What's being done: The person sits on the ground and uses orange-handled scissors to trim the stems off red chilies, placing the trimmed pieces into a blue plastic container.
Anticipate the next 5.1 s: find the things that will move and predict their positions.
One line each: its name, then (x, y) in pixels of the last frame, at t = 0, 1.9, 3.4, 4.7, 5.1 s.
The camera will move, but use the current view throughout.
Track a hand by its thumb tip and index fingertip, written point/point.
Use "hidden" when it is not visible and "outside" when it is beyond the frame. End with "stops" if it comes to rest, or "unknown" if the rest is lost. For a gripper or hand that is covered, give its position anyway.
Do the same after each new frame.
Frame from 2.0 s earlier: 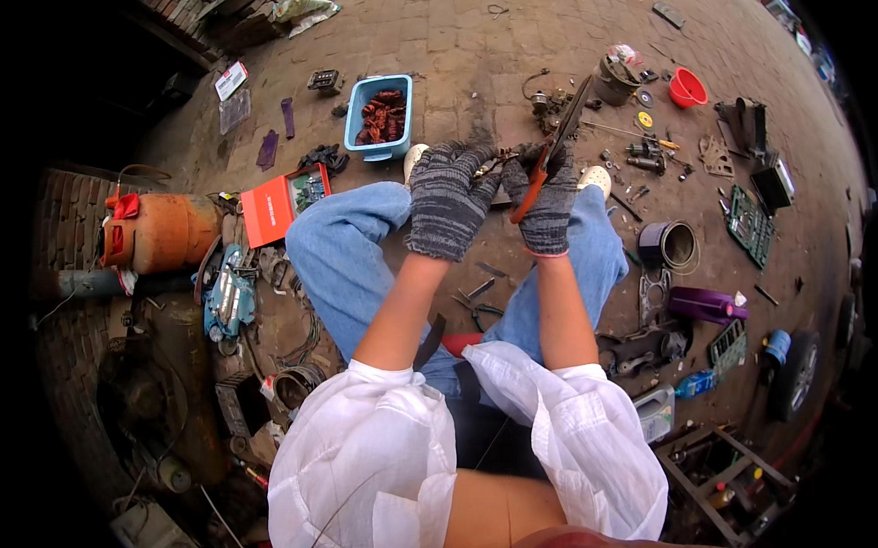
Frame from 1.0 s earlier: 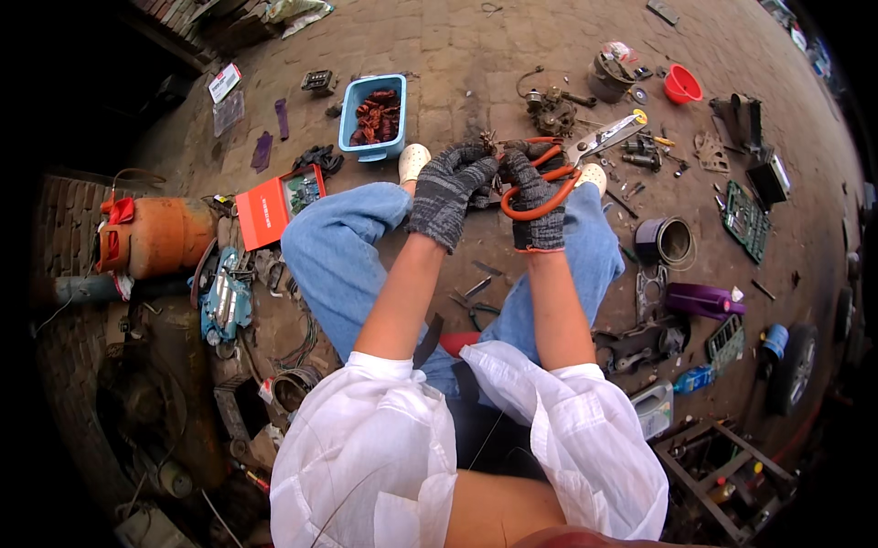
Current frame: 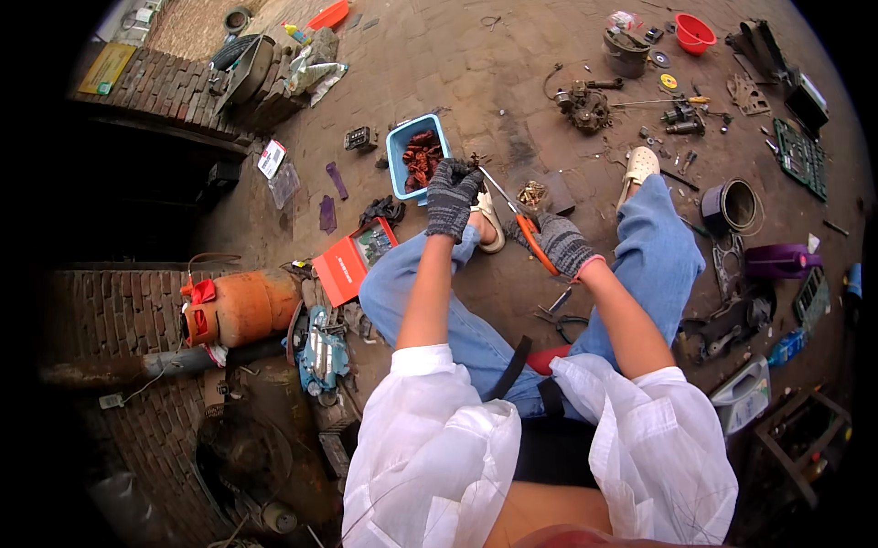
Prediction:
orange-handled scissors: (520, 219) (504, 202) (507, 212) (496, 218) (548, 182)
small dark scrap piece with reddish strands: (472, 164) (495, 174) (499, 185) (485, 193) (509, 191)
left hand: (478, 174)/(469, 174) (495, 178)/(495, 170) (498, 189)/(496, 179) (490, 183)/(490, 183) (512, 191)/(512, 185)
right hand: (520, 240)/(532, 227) (501, 226)/(510, 225) (510, 219)/(515, 228) (494, 236)/(497, 235) (514, 189)/(523, 188)

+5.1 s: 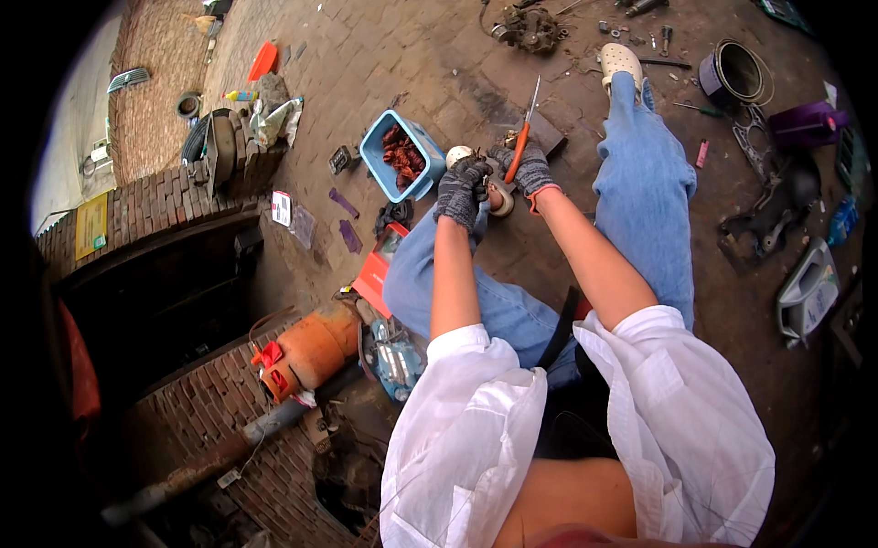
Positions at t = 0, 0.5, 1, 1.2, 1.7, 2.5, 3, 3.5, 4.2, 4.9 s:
orange-handled scissors: (524, 132) (516, 135) (481, 186) (483, 184) (485, 178) (496, 175) (512, 148) (500, 128) (500, 134) (470, 184)
small dark scrap piece with reddish strands: (484, 163) (468, 163) (460, 169) (464, 162) (474, 166) (487, 165) (478, 166) (474, 170) (445, 160) (456, 168)
left hand: (479, 167)/(478, 161) (469, 170)/(467, 163) (454, 161)/(448, 155) (463, 161)/(458, 155) (472, 163)/(470, 156) (487, 161)/(485, 158) (479, 169)/(478, 163) (475, 183)/(475, 172) (453, 159)/(452, 154) (449, 154)/(449, 150)
right hand: (493, 154)/(503, 149) (494, 151)/(510, 151) (483, 207)/(487, 190) (485, 205)/(487, 189) (485, 196)/(493, 180) (491, 179)/(500, 185) (503, 167)/(510, 152) (481, 163)/(502, 137) (481, 158)/(501, 144) (477, 197)/(491, 179)

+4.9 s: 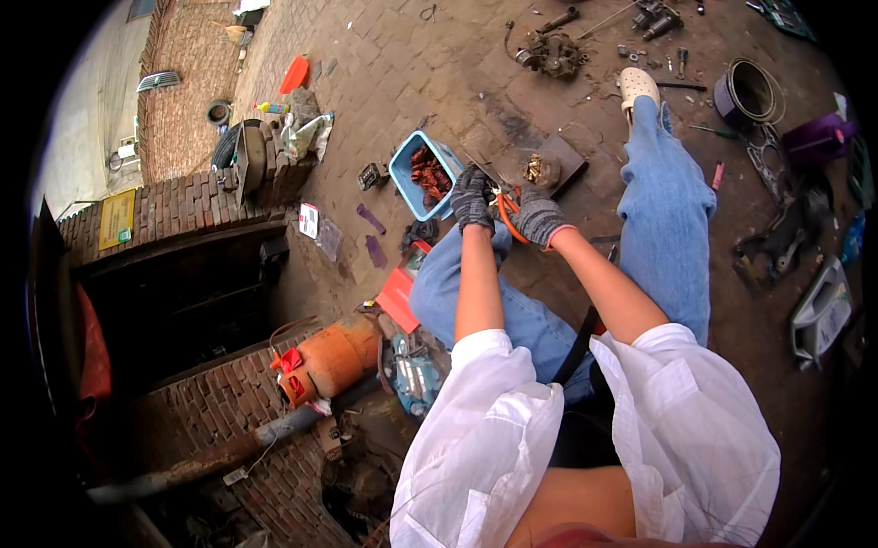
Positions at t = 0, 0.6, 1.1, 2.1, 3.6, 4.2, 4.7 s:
orange-handled scissors: (499, 200) (501, 200) (506, 192) (552, 144) (510, 178) (498, 196) (503, 198)
small dark scrap piece with reddish strands: (487, 184) (492, 186) (498, 179) (506, 170) (486, 168) (484, 181) (490, 188)
left hand: (481, 170)/(481, 166) (489, 175)/(485, 167) (495, 175)/(494, 167) (503, 183)/(503, 172) (486, 170)/(482, 162) (485, 176)/(486, 170) (495, 175)/(497, 176)
right hand: (506, 213)/(520, 196) (505, 215)/(522, 197) (503, 204)/(521, 201) (524, 167)/(533, 161) (512, 199)/(506, 177) (494, 215)/(517, 198) (505, 214)/(518, 203)

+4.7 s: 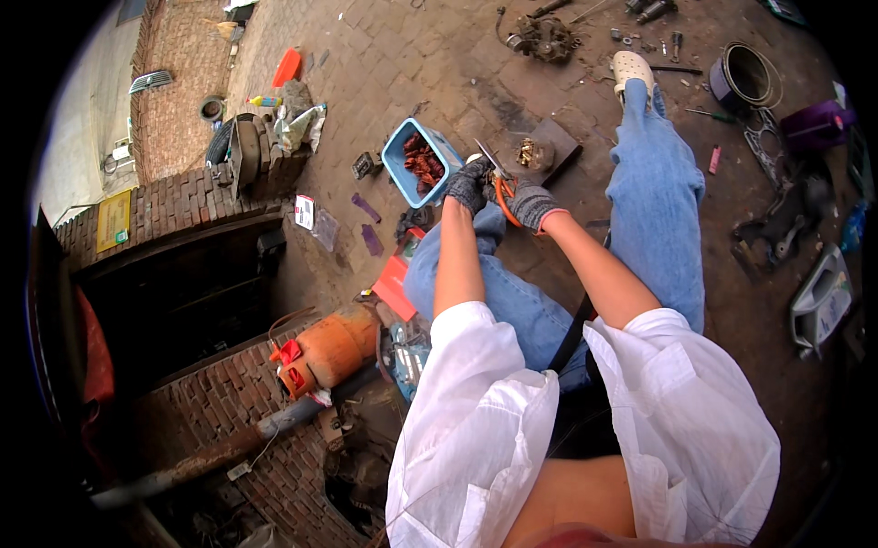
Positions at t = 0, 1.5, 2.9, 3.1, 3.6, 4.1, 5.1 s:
orange-handled scissors: (499, 179) (519, 177) (353, 272) (362, 344) (394, 327) (402, 397) (462, 55)
small dark scrap piece with reddish strands: (487, 170) (512, 174) hidden (481, 99) (485, 67) (442, 101) (447, 101)
left hand: (491, 158)/(493, 158) (510, 162)/(516, 165) (465, 89)/(469, 91) (485, 96)/(489, 97) (477, 71)/(484, 61) (451, 102)/(459, 94) (449, 128)/(450, 118)
right hand: (502, 196)/(515, 185) (509, 192)/(521, 185) (390, 239)/(350, 198) (413, 264)/(385, 235) (426, 322)/(403, 301) (436, 343)/(412, 327) (464, 102)/(465, 84)

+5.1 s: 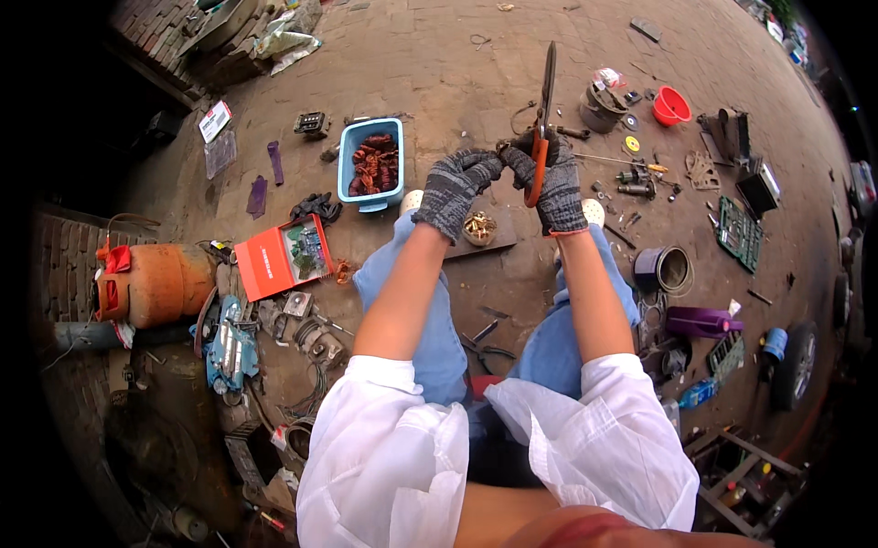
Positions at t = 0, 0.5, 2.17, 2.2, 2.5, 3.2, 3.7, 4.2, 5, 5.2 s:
orange-handled scissors: (542, 130) (535, 146) (481, 195) (488, 178) (492, 180) (459, 186) (536, 172) (552, 169) (546, 161) (537, 164)
small dark scrap piece with reddish strands: (501, 149) (494, 154) (474, 173) (480, 158) (484, 153) (459, 156) (494, 184) (495, 180) (498, 187) (495, 180)
left hand: (491, 171)/(494, 163) (484, 169)/(491, 164) (484, 106)/(490, 113) (476, 129)/(481, 135) (484, 152)/(485, 156) (458, 162)/(459, 155) (483, 193)/(481, 186) (486, 191)/(488, 184) (486, 204)/(490, 191) (485, 194)/(485, 185)

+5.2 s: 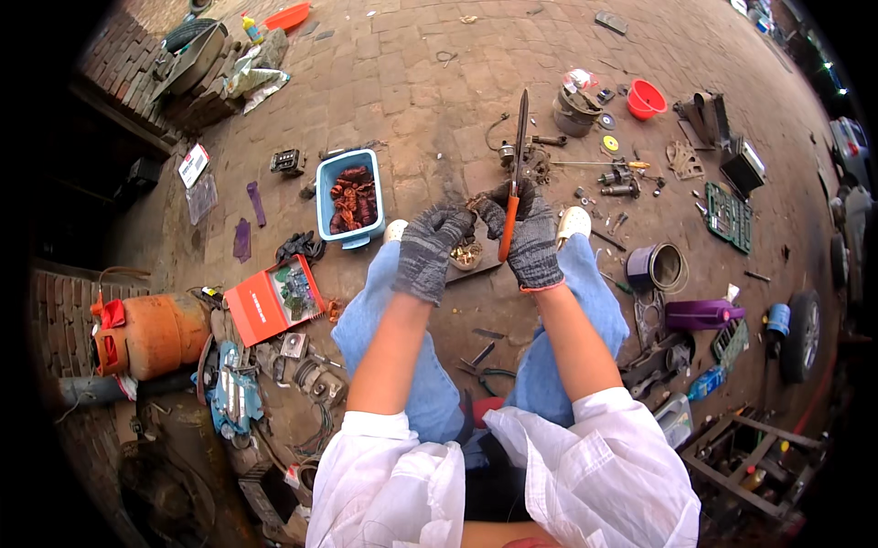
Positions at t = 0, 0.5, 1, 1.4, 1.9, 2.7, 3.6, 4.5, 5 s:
orange-handled scissors: (516, 185) (508, 187) (526, 177) (524, 177) (513, 180) (506, 180) (463, 233) (471, 245) (442, 243)
small dark scrap piece with reddish strands: (473, 208) (466, 200) (474, 212) (480, 226) (473, 228) (466, 200) (442, 198) (436, 212) (434, 213)
left hand: (464, 225)/(463, 216) (458, 211)/(455, 210) (457, 217)/(459, 206) (463, 215)/(483, 215) (461, 211)/(479, 216) (455, 215)/(456, 207) (436, 204)/(440, 201) (433, 226)/(436, 217) (430, 212)/(431, 207)
right hand: (484, 209)/(498, 201) (476, 214)/(490, 206) (490, 203)/(500, 202) (498, 204)/(498, 195) (489, 212)/(493, 206) (481, 209)/(495, 201) (456, 248)/(445, 245) (465, 287)/(462, 289) (434, 267)/(436, 260)

